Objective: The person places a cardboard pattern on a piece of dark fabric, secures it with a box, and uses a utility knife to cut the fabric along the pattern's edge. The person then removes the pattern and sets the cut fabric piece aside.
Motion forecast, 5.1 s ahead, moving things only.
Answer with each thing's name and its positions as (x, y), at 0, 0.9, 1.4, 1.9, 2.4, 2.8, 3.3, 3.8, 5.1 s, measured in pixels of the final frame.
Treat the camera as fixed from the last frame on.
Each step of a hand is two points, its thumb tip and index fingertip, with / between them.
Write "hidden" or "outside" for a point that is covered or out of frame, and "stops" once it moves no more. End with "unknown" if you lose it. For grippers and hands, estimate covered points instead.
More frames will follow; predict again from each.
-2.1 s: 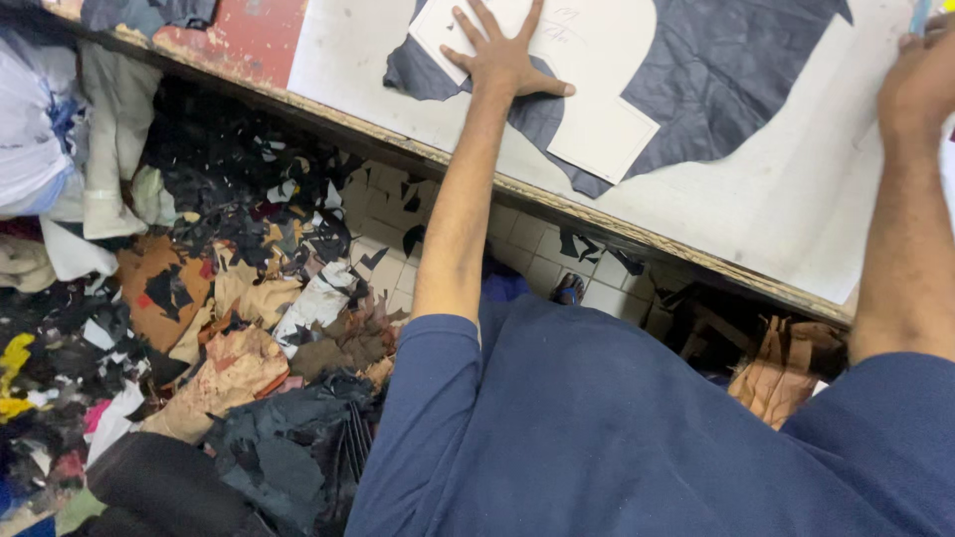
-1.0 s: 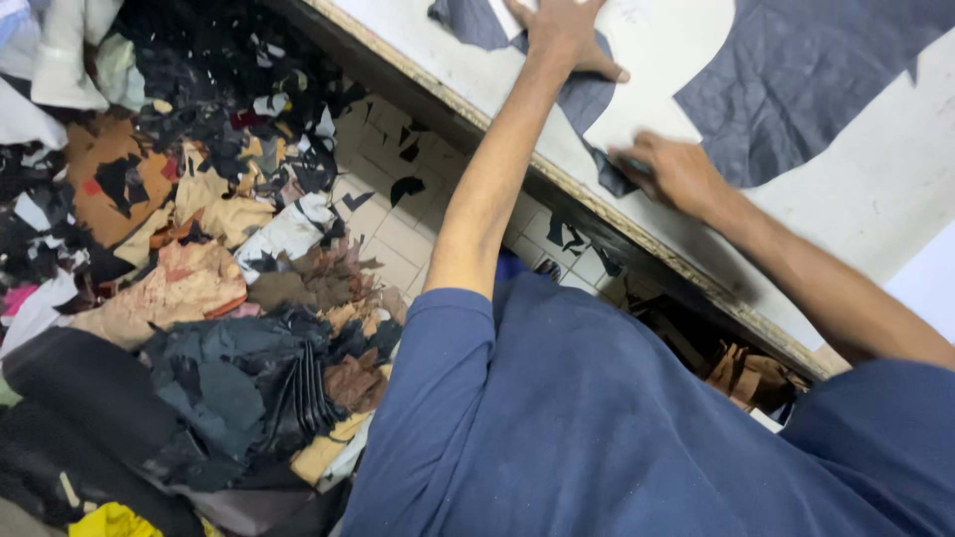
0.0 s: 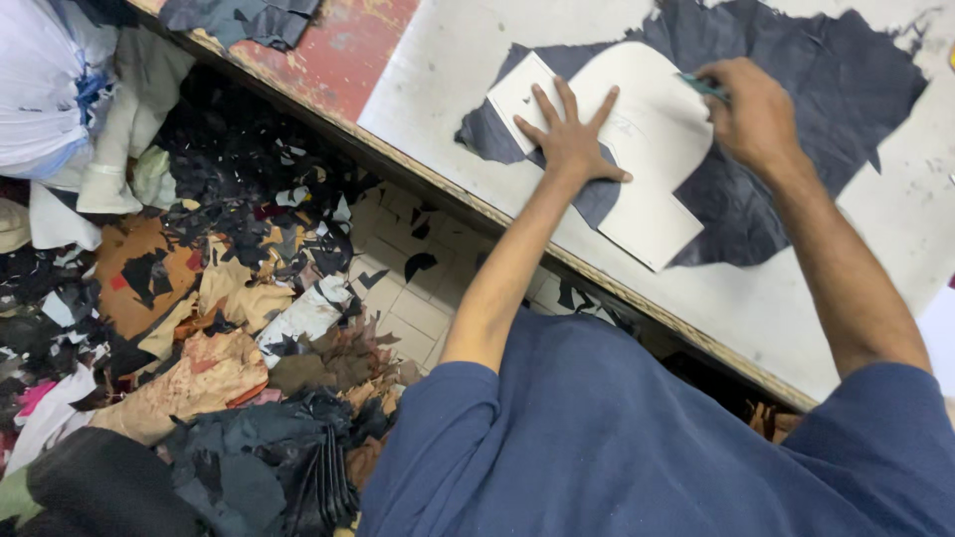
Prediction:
teal utility knife: (701, 87) (604, 67) (620, 48) (631, 48) (661, 52) (669, 72) (700, 112) (711, 172) (693, 228)
left hand: (628, 184)/(616, 86) (636, 193)/(623, 99) (632, 199)/(619, 102) (628, 199)/(616, 104) (625, 199)/(613, 105) (622, 197)/(611, 106) (620, 195)/(609, 105) (623, 198)/(611, 110) (636, 198)/(614, 125)
right hand: (715, 101)/(708, 79) (620, 73)/(592, 69) (612, 76)/(589, 76) (655, 53)/(637, 51) (680, 65)/(673, 60) (684, 85)/(686, 75) (712, 135)/(716, 120) (709, 183)/(719, 180) (695, 247)/(697, 227)

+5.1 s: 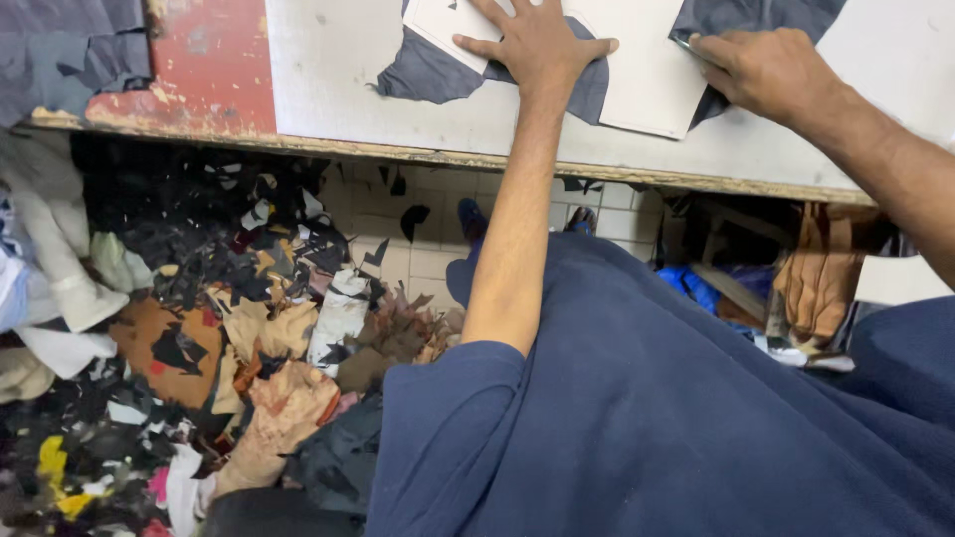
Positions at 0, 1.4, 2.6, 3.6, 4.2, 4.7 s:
teal utility knife: (692, 48) (708, 90) (652, 20) outside outside (597, 1)
left hand: (612, 43)/outside (610, 52)/outside (459, 6)/outside unknown
right hand: (701, 69)/(696, 45) (699, 98)/(707, 100) (655, 31)/(634, 12) outside/(499, 15) outside (619, 12)/outside

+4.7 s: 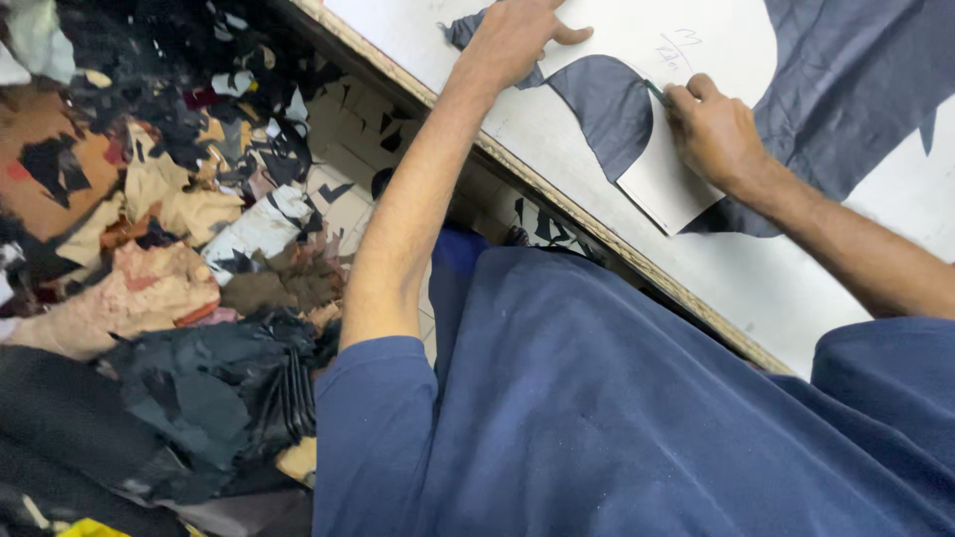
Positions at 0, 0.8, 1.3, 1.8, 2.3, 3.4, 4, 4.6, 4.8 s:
teal utility knife: (660, 95) (652, 167) (610, 220) (628, 198) (542, 41) (540, 84) outside outside outside
rounded dark leather offcut: (607, 107) (607, 107) (607, 107) (602, 136) hidden hidden hidden hidden hidden
left hand: (569, 39)/(583, 22) (538, 50)/(590, 58) (545, 63)/(593, 67) (567, 44)/(591, 45) outside outside (560, 63)/(569, 15) (547, 55)/(577, 14) (554, 54)/(580, 12)
right hand: (670, 116)/(666, 92) (647, 182)/(656, 173) (594, 229)/(607, 227) (623, 210)/(620, 209) (546, 67)/(550, 38) (553, 118)/(544, 107) outside outside outside

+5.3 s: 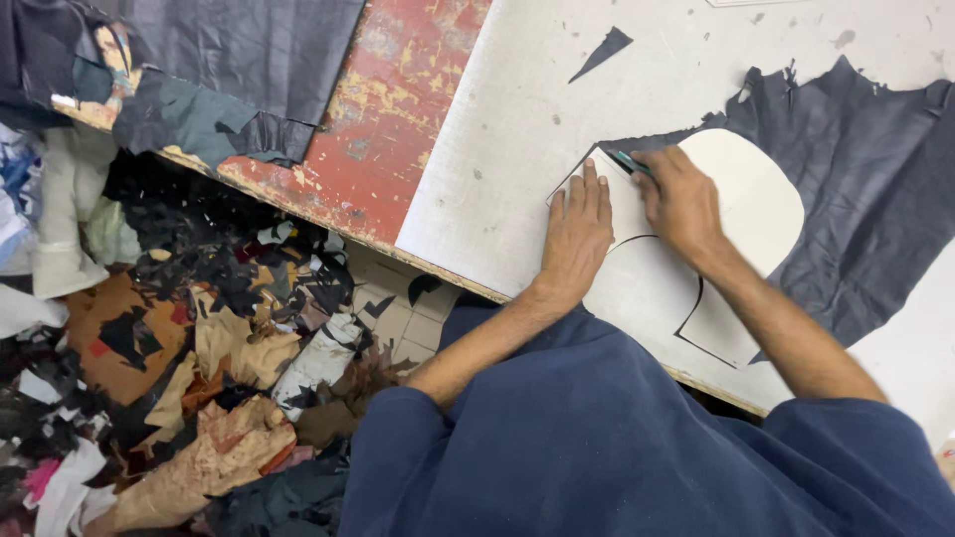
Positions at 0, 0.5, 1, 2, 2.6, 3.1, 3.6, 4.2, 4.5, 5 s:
white cardboard pattern: (724, 216) (724, 216) (724, 216) (724, 216) (724, 216) (696, 220) (666, 220) outside outside outside
teal utility knife: (633, 163) (644, 133) (610, 153) (658, 191) (802, 47) (735, 289) (740, 251) outside outside outside
triangular dark leather scrap: (649, 143) (649, 143) (649, 143) (649, 143) (677, 104) (659, 89) stops
left hand: (598, 225)/(598, 177) (597, 225)/(598, 176) (590, 224)/(598, 176) (584, 228)/(595, 181) (606, 231)/(600, 172) (590, 252)/(572, 188) (546, 186)/(503, 147) (702, 363)/(715, 333) (718, 385)/(737, 354) (795, 402)/(820, 371)
right hand: (639, 176)/(638, 157) (631, 142)/(645, 122) (625, 172)/(617, 149) (685, 205)/(661, 185) (781, 81)/(771, 54) (707, 290)/(760, 262) (700, 245)/(721, 230) outside outside (872, 536)/(867, 536)

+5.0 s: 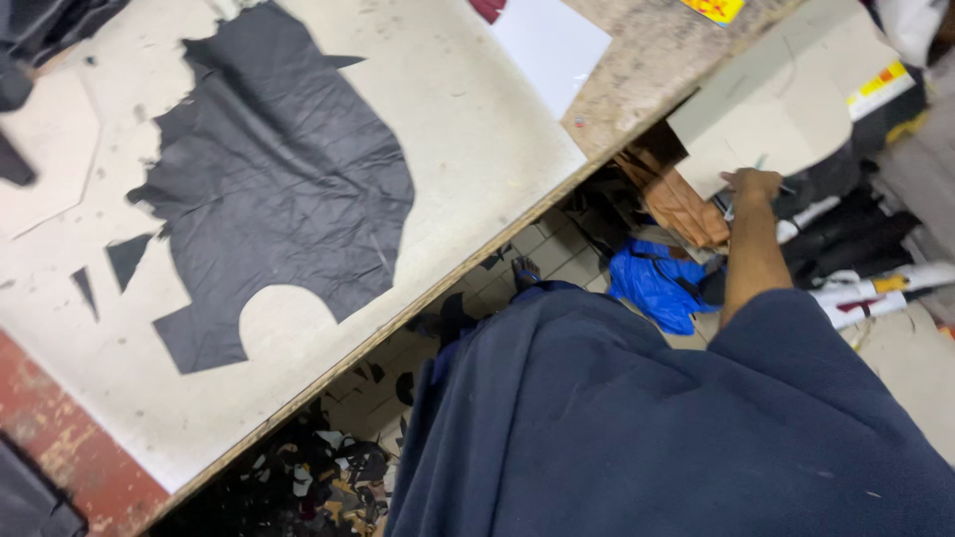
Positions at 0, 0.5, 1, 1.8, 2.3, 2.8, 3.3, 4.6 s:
white cardboard pattern: (776, 112) (736, 122) stops
teal utility knife: (754, 172) (508, 90) (487, 71) (487, 71) (487, 71) (487, 71) (487, 71) (461, 12)
dark leather piece with arched notch: (257, 268) (257, 268) (342, 216) (348, 219) (316, 226) (330, 226) (358, 229) (387, 226)
large ragged dark leather sheet: (291, 134) (291, 134) (291, 134) (291, 134) (291, 134) (293, 107) (297, 108) (283, 110)
left hand: (253, 345)/(211, 329) (150, 454)/(93, 443) outside (104, 342)/(80, 327) (135, 272)/(120, 254) (196, 181)/(160, 181) (194, 175)/(173, 187) (220, 217)/(199, 210)
right hand: (743, 153)/(746, 154) (510, 109)/(513, 78) (374, 266)/(365, 231) (362, 283)/(374, 282) (263, 301)/(226, 266) (245, 243)/(241, 217) (267, 233)/(268, 215) (485, 48)/(467, 29)

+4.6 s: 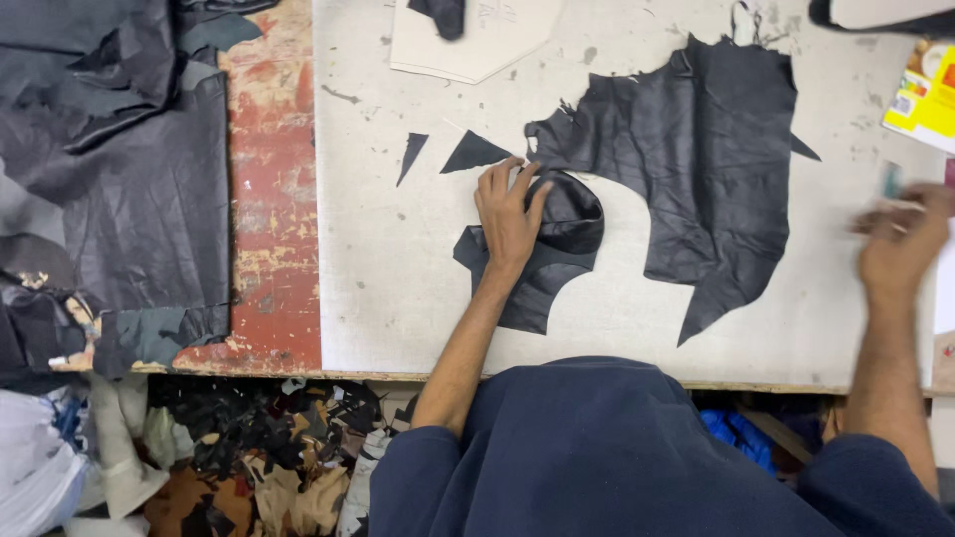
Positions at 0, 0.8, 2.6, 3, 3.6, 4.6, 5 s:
teal utility knife: (892, 186) (634, 141) outside outside outside outside (910, 235)
dark leather piece with arched notch: (552, 246) (554, 246) outside outside outside hidden hidden
left hand: (549, 186)/(537, 166) (564, 197)/(545, 153) (494, 152)/(497, 124) (581, 192)/(567, 164) (687, 186)/(684, 154) (662, 184)/(635, 141) (527, 131)/(502, 129)
right hand: (875, 225)/(878, 200) (588, 169)/(570, 161) outside outside outside outside (777, 255)/(803, 235)

